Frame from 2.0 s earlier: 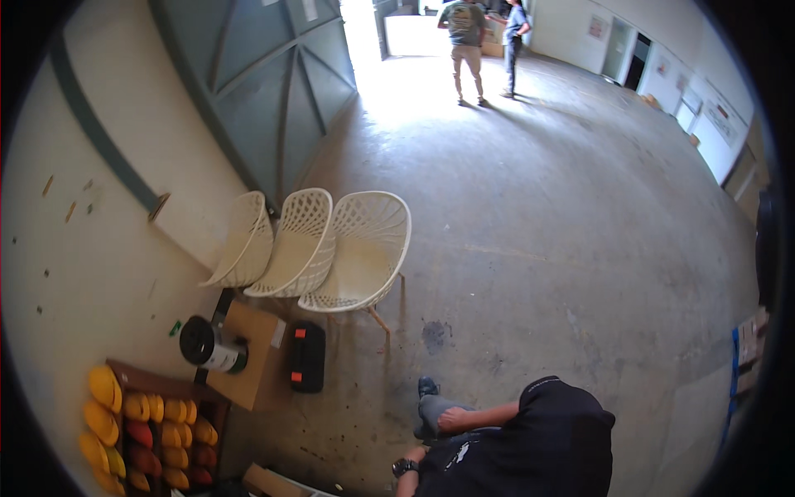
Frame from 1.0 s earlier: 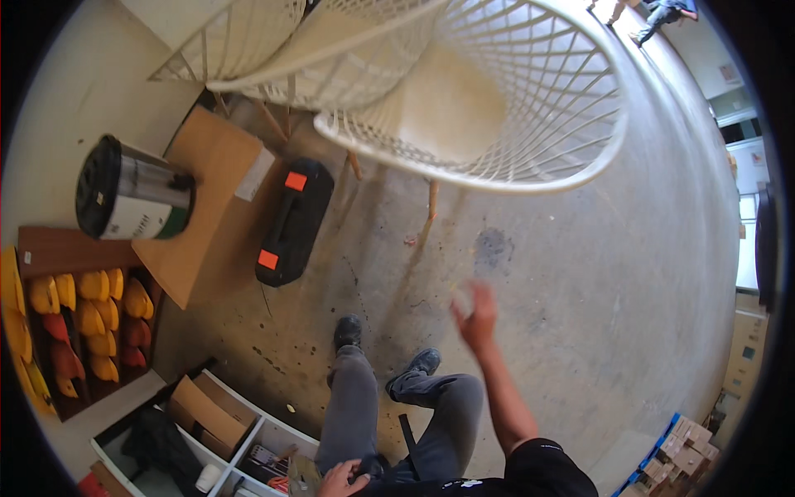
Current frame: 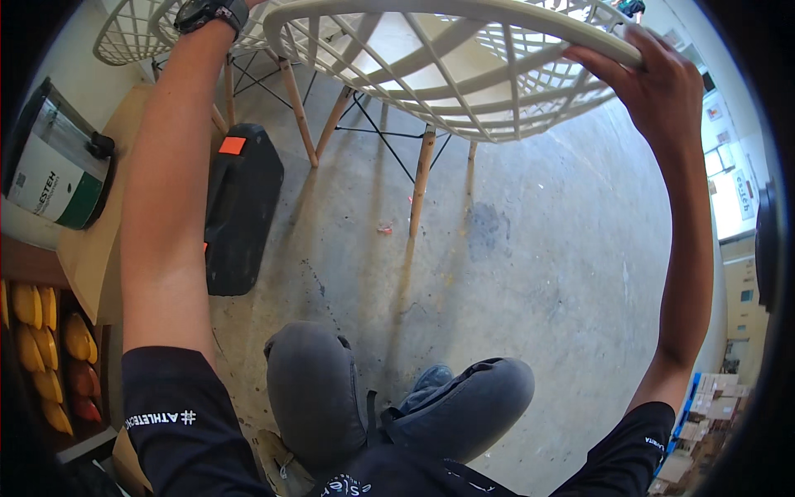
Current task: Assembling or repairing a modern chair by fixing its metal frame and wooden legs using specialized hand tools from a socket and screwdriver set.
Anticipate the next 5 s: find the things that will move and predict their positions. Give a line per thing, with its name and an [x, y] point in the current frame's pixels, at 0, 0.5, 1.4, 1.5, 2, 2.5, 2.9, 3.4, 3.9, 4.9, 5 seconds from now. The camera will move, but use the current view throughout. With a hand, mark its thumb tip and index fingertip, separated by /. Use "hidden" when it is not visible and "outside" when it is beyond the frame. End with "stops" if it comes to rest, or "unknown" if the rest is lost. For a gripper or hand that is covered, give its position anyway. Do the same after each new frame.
white lattice chair with wooden legs: [441, 68] [534, 133] [565, 228] [567, 227] [591, 220] [596, 218] [592, 207] [587, 184] [591, 192] [578, 183] [578, 183]
black tool case with orange latches: [242, 209] [242, 209] [242, 209] [242, 209] [242, 209] [242, 209] [242, 209] [242, 209] [242, 209] [267, 201] [260, 197]
left hand: outside [358, 64]/[318, 21] [478, 200]/[464, 187] [477, 207]/[464, 195] [473, 242]/[471, 223] [479, 249]/[464, 238] [542, 324]/[522, 311] [531, 230]/[527, 206] [481, 228]/[461, 222] [242, 199]/[206, 189] [234, 194]/[205, 193]

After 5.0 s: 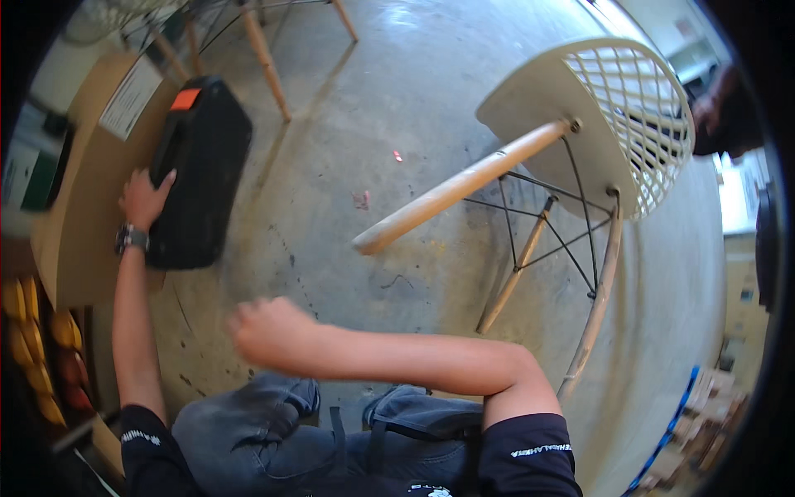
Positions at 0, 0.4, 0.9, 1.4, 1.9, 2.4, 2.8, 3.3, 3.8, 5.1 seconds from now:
black tool case with orange latches: [199, 174] [220, 196] [263, 233] [264, 230] [254, 231] [260, 229] [259, 230] [263, 229] [259, 222] [253, 226]
left hand: [173, 174]/[149, 177] [210, 235]/[196, 220] [284, 289]/[279, 278] [292, 278]/[290, 270] [270, 288]/[260, 260] [266, 289]/[254, 259] [263, 289]/[251, 261] [279, 310]/[264, 267] [284, 285]/[283, 265] [194, 237]/[187, 236]
right hand: [252, 345]/[250, 331] [289, 244]/[293, 233] [323, 220]/[328, 223] [320, 220]/[326, 225] [325, 232]/[333, 222] [274, 287]/[282, 294] [270, 296]/[283, 300] [289, 304]/[294, 291] [279, 268]/[289, 267] [301, 258]/[297, 264]

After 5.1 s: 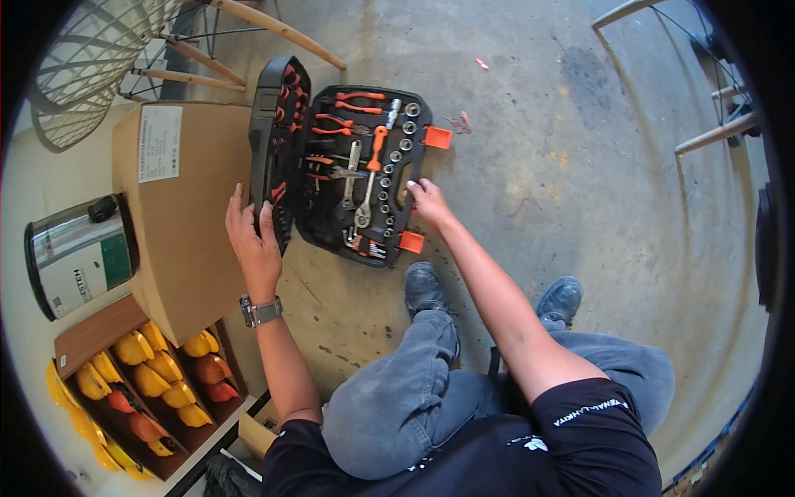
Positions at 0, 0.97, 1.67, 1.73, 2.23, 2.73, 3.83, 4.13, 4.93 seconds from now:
black tool case with orange latches: [338, 168] [314, 172] [366, 134] [366, 138] [369, 143] [354, 156] stops
hex key set in orange holder: [368, 246] [368, 246] [368, 246] [368, 246] [368, 246] hidden [407, 243] [406, 241] [400, 240]
left hand: [267, 207]/[262, 209] [207, 185]/[207, 176] [235, 169]/[239, 176] [244, 170]/[246, 177] [272, 162]/[263, 165] [330, 134]/[321, 112] [413, 232]/[414, 219] [411, 239]/[411, 230] [410, 240]/[410, 214]
right hand: [408, 182]/[406, 190] [437, 169]/[438, 176] [479, 157]/[480, 163] [479, 159]/[482, 164] [480, 163]/[483, 170] [478, 177]/[488, 181] [454, 248]/[462, 239] [456, 248]/[463, 243] [444, 253]/[454, 246]

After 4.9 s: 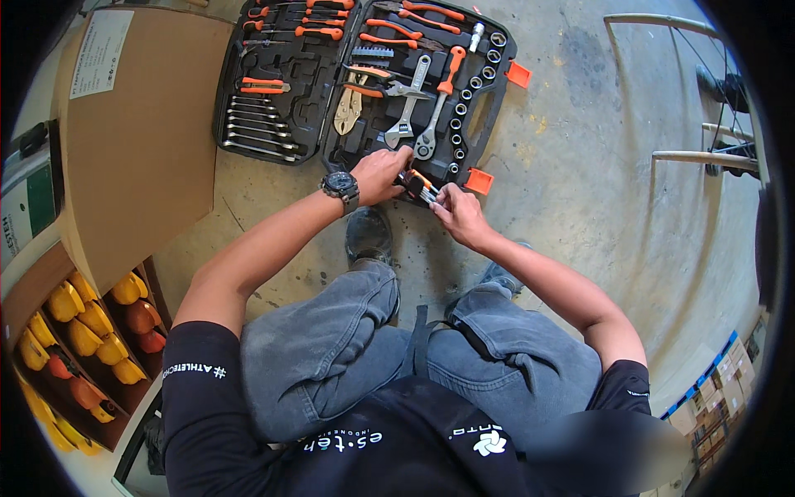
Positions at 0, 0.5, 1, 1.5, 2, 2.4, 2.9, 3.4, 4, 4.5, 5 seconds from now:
hex key set in orange holder: [419, 185] [422, 182] [474, 179] [490, 198] [520, 198] [638, 248] [712, 318] [733, 315] hidden hidden hidden
left hand: [400, 185]/[408, 159] [406, 182]/[399, 152] [446, 160]/[441, 149] [439, 172]/[436, 161] [446, 145]/[454, 135] [526, 154]/[549, 140] [645, 229]/[640, 195] [657, 214]/[646, 180] [727, 231]/[722, 189] [740, 232]/[734, 198] [715, 204]/[713, 176]
right hand: [434, 206]/[444, 201] [427, 187]/[431, 195] [446, 183]/[438, 173] [448, 163]/[448, 158] [470, 138]/[465, 138] [576, 162]/[563, 158] [667, 218]/[650, 204] [678, 202]/[679, 194] [749, 216]/[737, 198] [757, 224]/[745, 207] [727, 160]/[705, 162]

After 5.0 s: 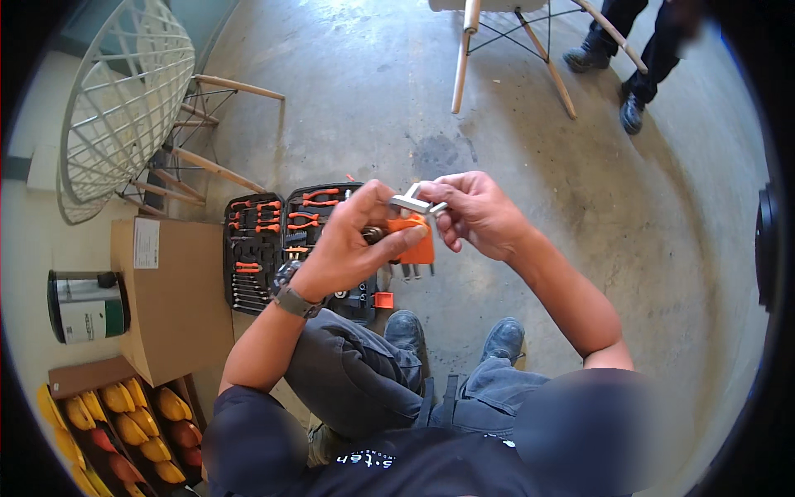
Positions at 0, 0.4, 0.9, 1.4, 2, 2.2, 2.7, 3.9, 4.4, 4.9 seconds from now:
white lattice chair with wooden legs: [509, 19] [509, 19] [509, 19] [509, 19] [509, 19] [509, 19] outside [471, 3] stops
hex key set in orange holder: [409, 240] [398, 246] [412, 258] [349, 212] [336, 284] [333, 285] hidden [416, 112] stops
silver hex key: [414, 194] [409, 218] [425, 212] outside [482, 117] [457, 91] [448, 18] [443, 4] stops
left hand: [411, 232]/[400, 216] [408, 239]/[402, 210] [425, 263]/[422, 224] [356, 213]/[348, 200] [335, 277]/[324, 269] [332, 283]/[317, 266] [406, 105]/[378, 78] [427, 106]/[376, 84] stops
right hand: [424, 182]/[415, 204] [422, 225]/[417, 232] [449, 210]/[444, 208] outside [477, 94]/[479, 102] [448, 86]/[449, 94] [448, 21]/[443, 18] [437, 2]/outside [435, 2]/outside [436, 2]/[442, 5]

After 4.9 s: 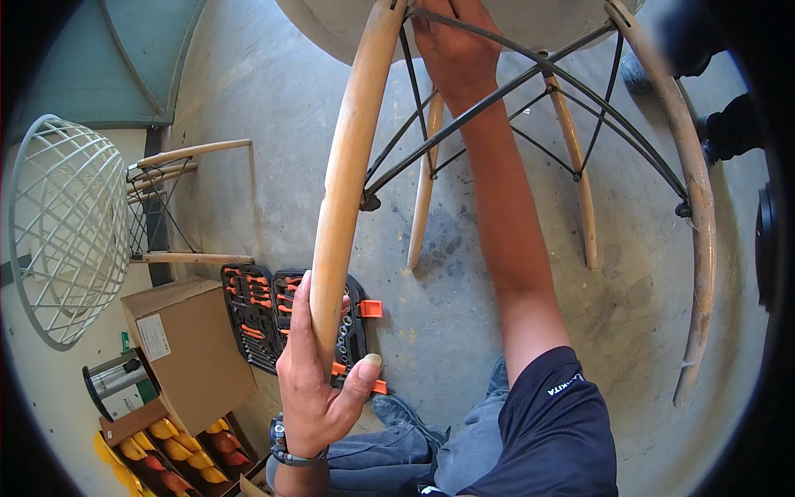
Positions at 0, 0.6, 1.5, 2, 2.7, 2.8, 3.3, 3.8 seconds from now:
white lattice chair with wooden legs: [491, 52] [474, 57] [494, 54] [473, 53] [426, 60] [424, 57] [421, 52] [434, 44]
right hand: [416, 7]/[427, 15] [408, 2]/[420, 6] outside/[425, 4] outside outside/[420, 3] outside/[415, 1] outside/[409, 9] outside/[427, 10]

